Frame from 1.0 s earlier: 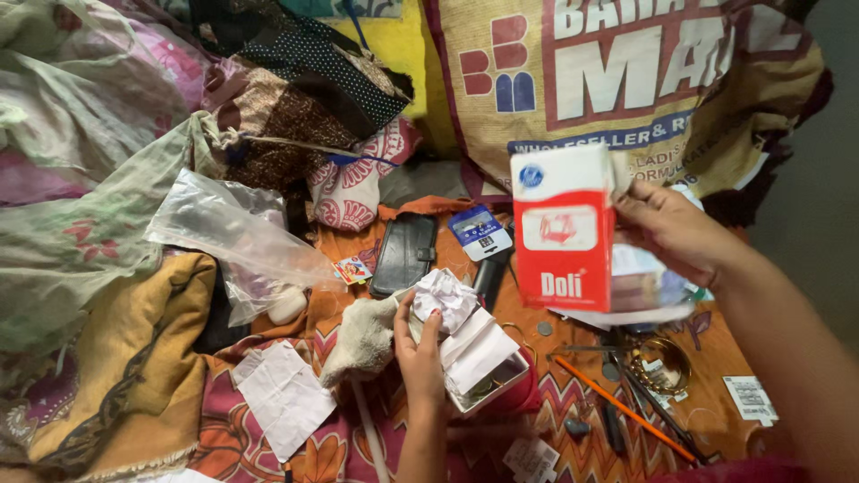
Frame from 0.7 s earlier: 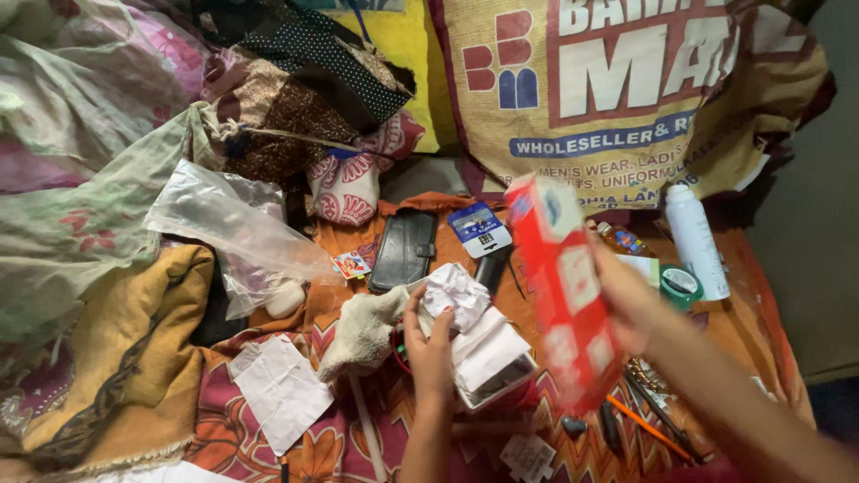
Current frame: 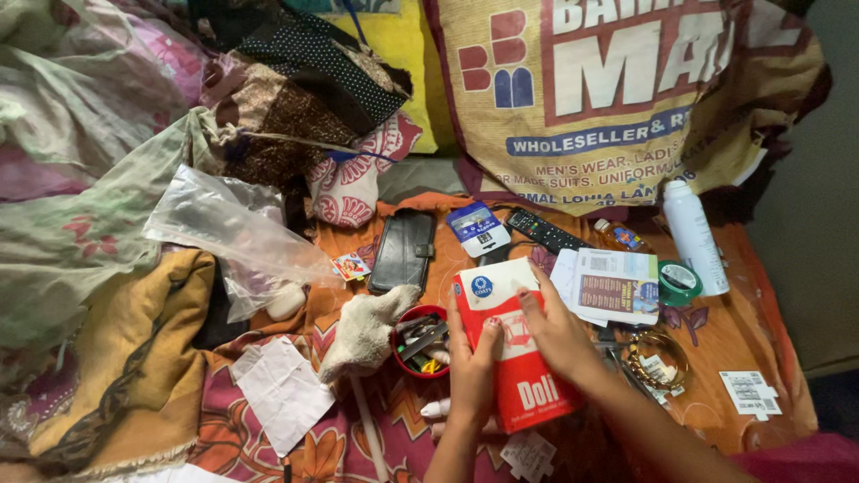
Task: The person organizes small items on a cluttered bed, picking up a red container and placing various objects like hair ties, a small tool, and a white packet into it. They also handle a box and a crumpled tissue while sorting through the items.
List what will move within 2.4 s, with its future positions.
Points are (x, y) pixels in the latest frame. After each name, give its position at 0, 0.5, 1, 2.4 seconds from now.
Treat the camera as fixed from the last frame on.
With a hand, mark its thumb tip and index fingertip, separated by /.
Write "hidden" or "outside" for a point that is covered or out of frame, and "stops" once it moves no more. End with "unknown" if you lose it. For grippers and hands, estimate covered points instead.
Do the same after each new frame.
red and white Doli box lid: (517, 345) (530, 365) (486, 340) (428, 351)
left hand: (491, 322)/(455, 288) (509, 337)/(469, 295) (494, 356)/(478, 325) (415, 340)/(423, 335)
right hand: (525, 291)/(534, 264) (537, 294)/(538, 274) (514, 281)/(510, 268) (528, 268)/(515, 250)

